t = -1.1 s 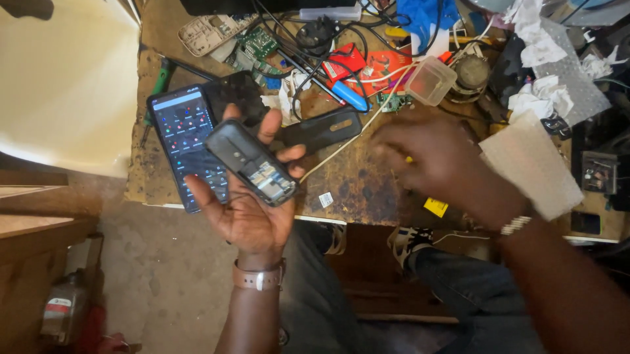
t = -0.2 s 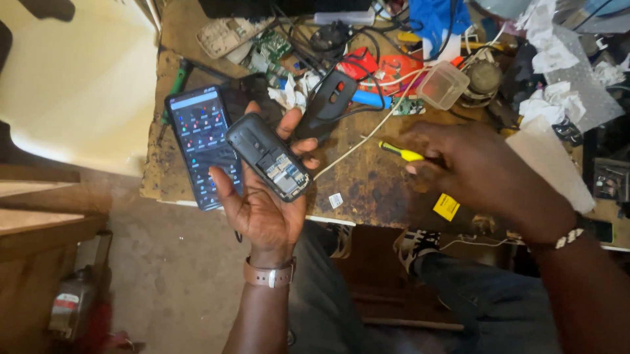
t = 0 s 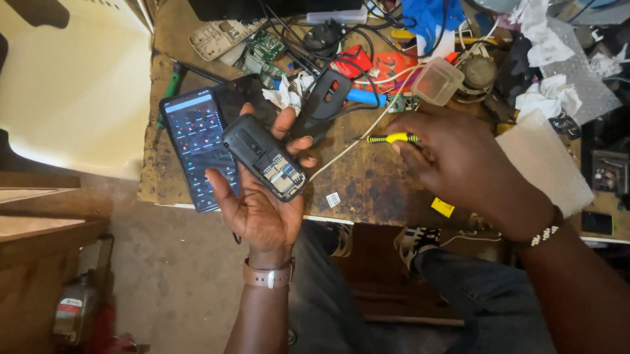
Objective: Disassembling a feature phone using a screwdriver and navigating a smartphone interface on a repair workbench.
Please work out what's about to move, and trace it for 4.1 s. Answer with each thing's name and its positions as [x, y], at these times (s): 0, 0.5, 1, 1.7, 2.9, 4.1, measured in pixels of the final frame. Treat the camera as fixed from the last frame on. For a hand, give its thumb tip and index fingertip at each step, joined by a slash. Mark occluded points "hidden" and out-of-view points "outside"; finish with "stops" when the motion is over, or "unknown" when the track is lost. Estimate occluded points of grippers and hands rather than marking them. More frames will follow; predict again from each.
black feature phone: [264, 158] [263, 157] [276, 164] [301, 172] [305, 174] [297, 170]
yellow and black screwdriver: [396, 139] [390, 135] [406, 137] [398, 144] [395, 146] [367, 204]
left hand: [210, 174]/[248, 112] [209, 172]/[246, 111] [288, 165]/[272, 115] [295, 172]/[334, 135] [300, 172]/[337, 138] [237, 166]/[321, 125]
right hand: [396, 145]/[388, 134] [393, 144]/[379, 134] [415, 147]/[403, 128] [422, 153]/[406, 134] [415, 152]/[402, 136] [405, 215]/[377, 203]

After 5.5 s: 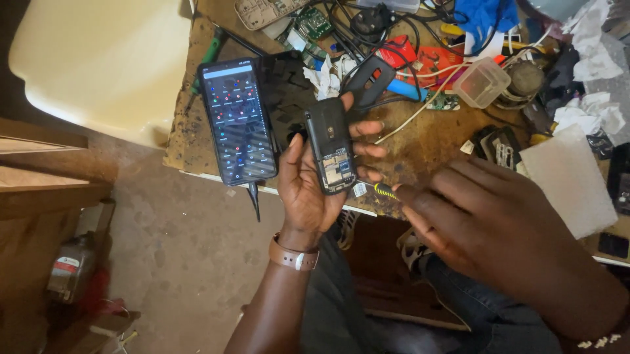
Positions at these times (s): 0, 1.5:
right hand: [413, 217]/[410, 201] [400, 210]/[381, 168]

